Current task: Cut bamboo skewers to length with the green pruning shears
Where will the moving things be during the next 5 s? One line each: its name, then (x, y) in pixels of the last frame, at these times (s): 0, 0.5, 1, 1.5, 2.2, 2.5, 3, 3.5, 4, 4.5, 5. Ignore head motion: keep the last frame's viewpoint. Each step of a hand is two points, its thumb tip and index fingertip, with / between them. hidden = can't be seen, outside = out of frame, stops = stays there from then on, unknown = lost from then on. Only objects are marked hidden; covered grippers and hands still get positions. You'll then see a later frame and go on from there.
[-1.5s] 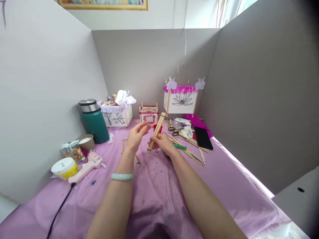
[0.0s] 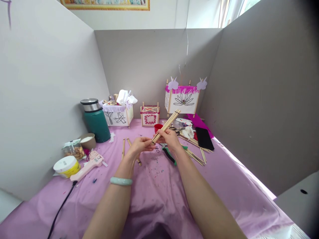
banded bamboo skewer bundle: (165, 127) (166, 126) (166, 126) (158, 130) (149, 139) (153, 131) (150, 134) stops
banded bamboo skewer bundle: (136, 155) (136, 155) (136, 155) (136, 155) (131, 149) (147, 132) (145, 135) stops
left hand: (156, 141)/(155, 142) (156, 141)/(155, 141) (156, 142)/(156, 141) (141, 139)/(139, 139) (135, 142)/(133, 141) (151, 132)/(148, 131) (149, 135)/(148, 135) stops
right hand: (158, 130)/(157, 132) (157, 129)/(157, 132) (157, 129)/(157, 132) (154, 134)/(155, 136) (147, 143)/(147, 145) (150, 137)/(151, 140) (149, 141)/(148, 141) (149, 143)/(147, 143) stops

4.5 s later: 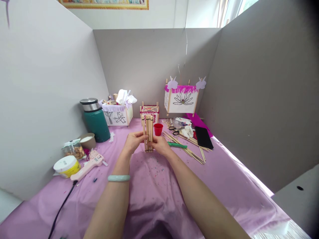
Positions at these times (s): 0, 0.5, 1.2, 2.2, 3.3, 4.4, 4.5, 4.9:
left hand: (149, 136)/(150, 133) (150, 137)/(150, 133) (152, 126)/(153, 123) (153, 128)/(153, 125) (152, 128)/(153, 125) (153, 129)/(154, 127) (150, 131)/(151, 127) (147, 152)/(148, 149)

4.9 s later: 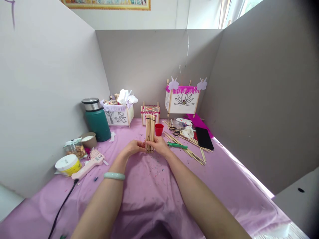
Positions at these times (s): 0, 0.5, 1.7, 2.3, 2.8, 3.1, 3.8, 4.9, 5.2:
left hand: (148, 152)/(148, 149) (149, 152)/(148, 151) (146, 147)/(146, 144) (150, 119)/(151, 119) (153, 122)/(151, 118) (152, 121)/(150, 119) unknown

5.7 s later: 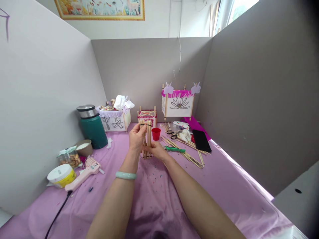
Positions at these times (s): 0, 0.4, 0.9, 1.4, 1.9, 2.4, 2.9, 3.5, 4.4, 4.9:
left hand: (147, 126)/(146, 124) (149, 127)/(148, 125) (149, 126)/(148, 125) (148, 127)/(148, 126) (149, 128)/(149, 127) (150, 128)/(151, 128) (151, 129)/(154, 127) stops
right hand: (142, 147)/(141, 148) (142, 148)/(142, 148) (142, 148)/(141, 148) (144, 145)/(141, 149) (142, 146)/(141, 148) (142, 149)/(141, 149) (143, 150)/(141, 151) (144, 154)/(141, 150) (144, 155)/(144, 153) (142, 148)/(141, 146)

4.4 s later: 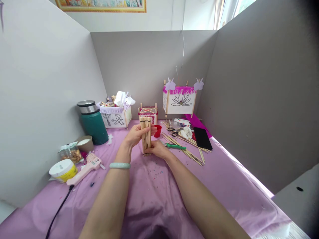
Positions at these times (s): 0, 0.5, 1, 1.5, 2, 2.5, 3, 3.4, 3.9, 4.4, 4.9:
left hand: (151, 128)/(153, 125) (151, 128)/(153, 126) (151, 123)/(152, 121) (152, 123)/(153, 120) (150, 122)/(150, 120) (145, 122)/(145, 119) (145, 122)/(146, 119) (145, 123)/(146, 119) (146, 123)/(148, 120) (145, 121)/(146, 120) (150, 123)/(149, 120)
right hand: (145, 152)/(145, 150) (143, 144)/(142, 143) stops

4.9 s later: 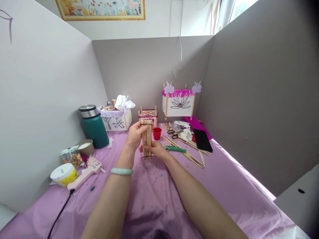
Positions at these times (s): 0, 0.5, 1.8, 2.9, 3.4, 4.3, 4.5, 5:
right hand: (143, 147)/(142, 147) (143, 147)/(142, 147) (143, 146)/(142, 146) (144, 146)/(142, 146) (144, 142)/(142, 148) (147, 151)/(145, 151) stops

